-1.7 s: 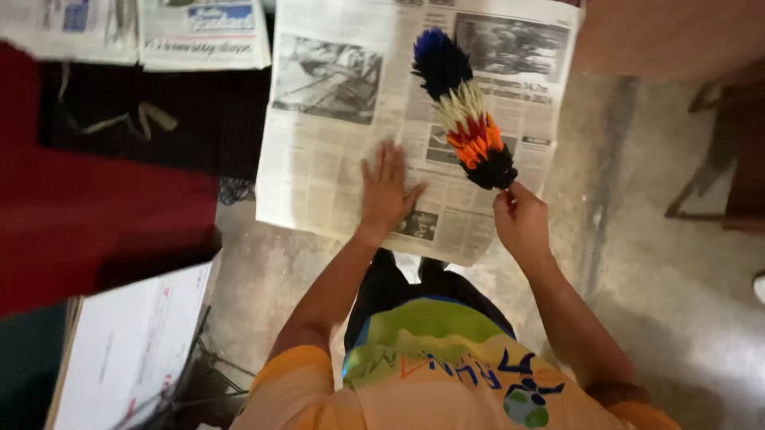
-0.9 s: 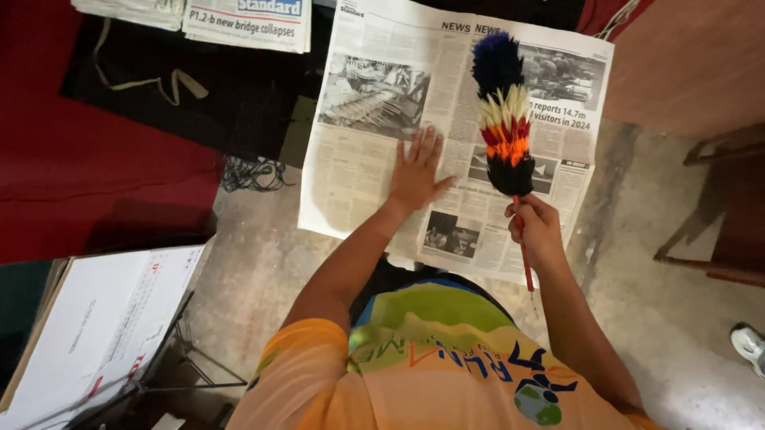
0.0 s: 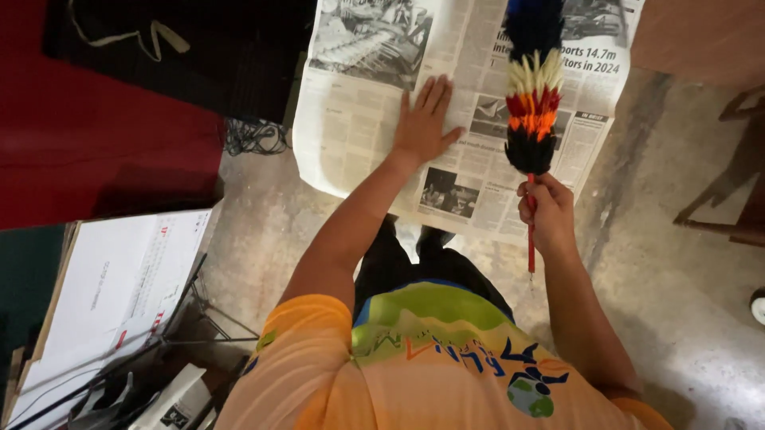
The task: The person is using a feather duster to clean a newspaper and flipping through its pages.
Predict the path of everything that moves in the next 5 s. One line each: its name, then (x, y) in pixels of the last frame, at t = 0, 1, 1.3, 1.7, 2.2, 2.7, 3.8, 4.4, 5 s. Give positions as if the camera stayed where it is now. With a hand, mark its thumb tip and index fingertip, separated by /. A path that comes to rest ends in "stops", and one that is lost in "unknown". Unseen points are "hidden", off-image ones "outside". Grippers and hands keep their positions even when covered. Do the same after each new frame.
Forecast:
multicolored feather duster: (532, 122) (517, 145) (517, 144) (516, 145) (515, 146) (539, 100) (420, 185) (452, 170) (404, 124)
open newspaper: (464, 86) (489, 78) (489, 81) (489, 80) (489, 82) (489, 82) (487, 95) stops
left hand: (462, 129)/(446, 81) (451, 179)/(448, 174) (452, 179)/(451, 173) (452, 179)/(445, 171) (418, 198)/(426, 199) (479, 186)/(481, 165) (362, 252)/(370, 223) (386, 232)/(398, 208) (371, 207)/(381, 179)
right hand: (530, 186)/(528, 185) (519, 198)/(513, 203) (521, 197)/(515, 203) (519, 200)/(513, 202) (519, 201)/(512, 200) (495, 158)/(492, 146) (495, 124)/(495, 93) (492, 145)/(493, 99) (481, 130)/(493, 95)

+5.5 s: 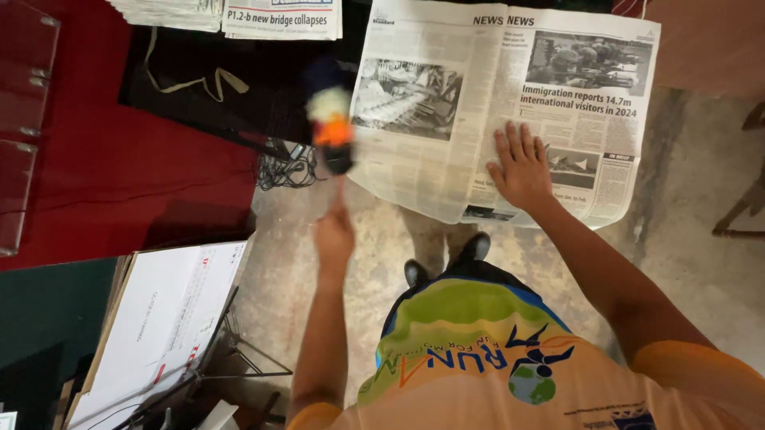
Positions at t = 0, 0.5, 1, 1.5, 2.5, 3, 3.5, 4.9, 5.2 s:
multicolored feather duster: (332, 131) (329, 126) (355, 97) (356, 78) (467, 99) (500, 127) (482, 83) (337, 203) (423, 213)
left hand: (341, 212)/(337, 184) (343, 196)/(340, 173) (353, 167)/(355, 163) (364, 141)/(361, 143) (425, 165)/(429, 154) (445, 184)/(462, 160) (437, 164)/(441, 152) (341, 271)/(344, 264) (368, 268)/(377, 257)
right hand: (490, 164)/(499, 131) (492, 170)/(502, 136) (490, 172)/(501, 138) (492, 172)/(503, 139) (495, 178)/(507, 145) (501, 184)/(514, 152) (500, 180)/(512, 148) (497, 151)/(510, 120) (496, 148)/(508, 117)

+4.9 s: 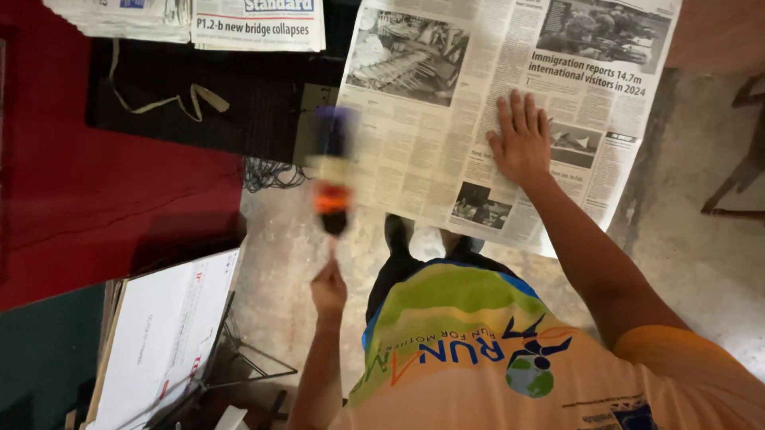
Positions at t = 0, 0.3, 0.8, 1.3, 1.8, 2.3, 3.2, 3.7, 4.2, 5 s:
multicolored feather duster: (331, 197) (420, 202) (376, 141) (545, 125) (610, 163) (586, 145) (555, 127) (521, 109) (538, 51) (668, 61)
open newspaper: (496, 105) (489, 105) (491, 104) (500, 106) (495, 115) (483, 132) (492, 131) (489, 141) (491, 139) (493, 132)
left hand: (341, 267)/(343, 259) (367, 262)/(376, 250) (355, 222)/(358, 197) (490, 185)/(488, 175) (490, 154)/(494, 113) (486, 186)/(483, 147) (490, 125)/(476, 89) (474, 134)/(453, 94) (472, 133)/(452, 92) (475, 129)/(469, 95)
right hand: (491, 132)/(503, 98) (491, 129)/(501, 95) (494, 131)/(504, 98) (515, 169)/(510, 169) (592, 214)/(586, 208) (573, 208)/(594, 181) (563, 186)/(567, 180) (561, 146)/(563, 154) (559, 95)/(567, 97) (653, 137)/(654, 149)

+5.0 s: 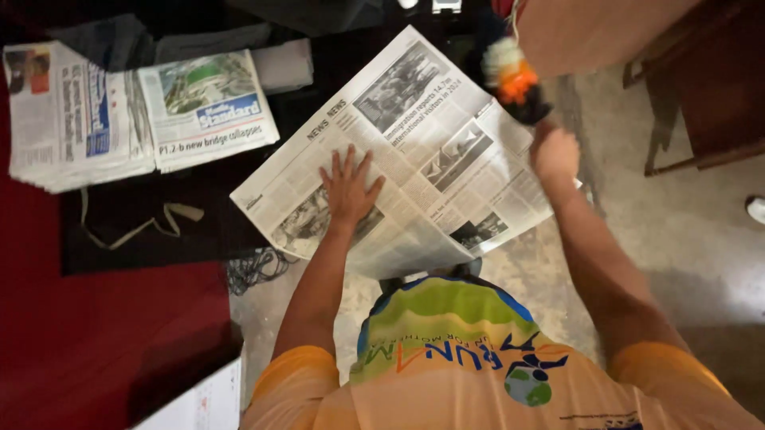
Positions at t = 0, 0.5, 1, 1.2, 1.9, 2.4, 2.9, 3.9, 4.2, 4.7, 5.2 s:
multicolored feather duster: (516, 82) (548, 123) (580, 174) (518, 185) (468, 226) (502, 195) (504, 140) (550, 119) (438, 141) (440, 134) (430, 55)
open newspaper: (400, 177) (398, 175) (408, 176) (408, 177) (403, 175) (395, 177) (393, 177) (402, 182) (404, 174) (387, 174) (383, 179)
left hand: (382, 179)/(367, 153) (386, 179)/(372, 152) (390, 172)/(370, 150) (387, 171)/(369, 150) (374, 175)/(365, 149) (372, 172)/(363, 148) (372, 173)/(363, 148) (398, 183)/(391, 154) (403, 190)/(398, 160) (397, 182)/(382, 163) (390, 182)/(374, 159)
right hand: (533, 142)/(540, 150) (563, 174)/(560, 173) (591, 221)/(592, 220) (542, 239)/(541, 233) (505, 273)/(505, 266) (532, 251)/(533, 241) (530, 197)/(528, 193) (559, 159)/(564, 159) (481, 165)/(480, 159) (492, 151)/(496, 153) (481, 78)/(479, 72)

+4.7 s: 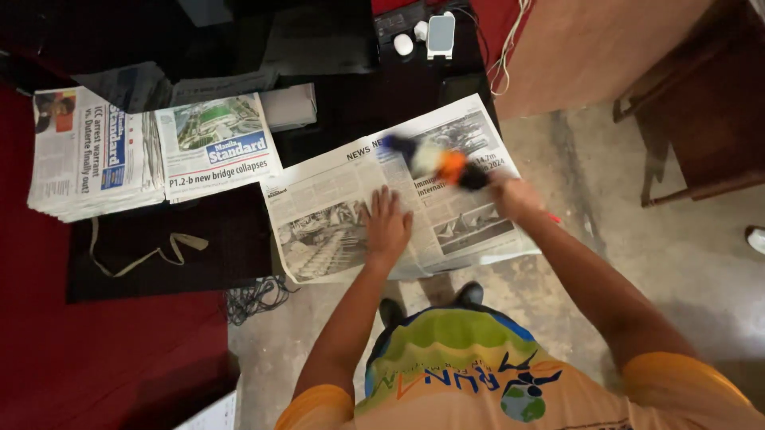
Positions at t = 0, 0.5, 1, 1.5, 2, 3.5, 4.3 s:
multicolored feather duster: (452, 167) (444, 96) (401, 47) hidden hidden hidden hidden
open newspaper: (400, 205) (397, 210) (395, 209) (387, 219) (383, 234) (393, 220) (397, 220)
left hand: (411, 213)/(396, 195) (405, 214)/(389, 191) (403, 213)/(388, 190) (393, 214)/(384, 189) (503, 353)/(506, 324) (486, 298)/(487, 281) (499, 286)/(494, 269)
right hand: (502, 183)/(506, 185) (493, 117)/(491, 111) (471, 83)/(471, 57) (509, 250)/(508, 243) (512, 265)/(504, 265) (530, 236)/(494, 236) (523, 261)/(482, 262)

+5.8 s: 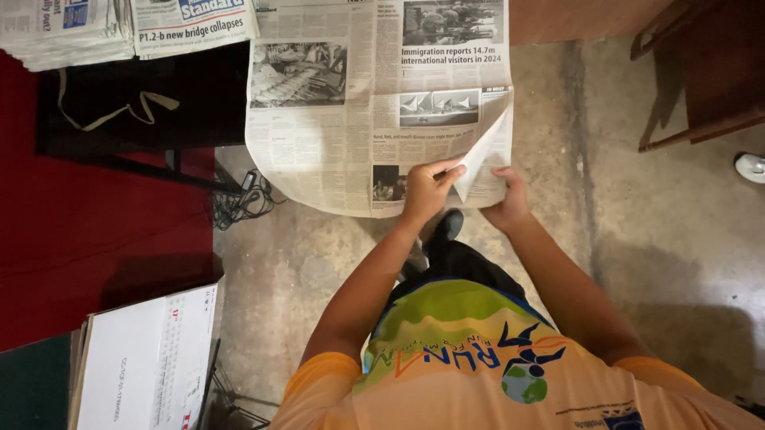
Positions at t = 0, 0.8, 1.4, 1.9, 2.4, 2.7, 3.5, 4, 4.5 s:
open newspaper: (375, 100) (382, 102) (381, 101) (387, 101) (393, 105) (393, 114) (406, 118) (410, 120) (422, 116)
left hand: (464, 169)/(463, 158) (297, 171)/(279, 159) (335, 166)/(321, 139) (340, 157)/(308, 143) (347, 150)/(335, 145) (338, 140)/(333, 142) (268, 158)/(270, 163) (287, 151)/(272, 144) (314, 142)/(291, 116)
right hand: (502, 168)/(476, 154) (505, 172)/(509, 145) (503, 166)/(502, 144) (506, 164)/(505, 144) (512, 163)/(513, 147) (512, 144)/(516, 119) (539, 103)/(542, 80) (496, 99)/(507, 71) (399, 150)/(398, 114)

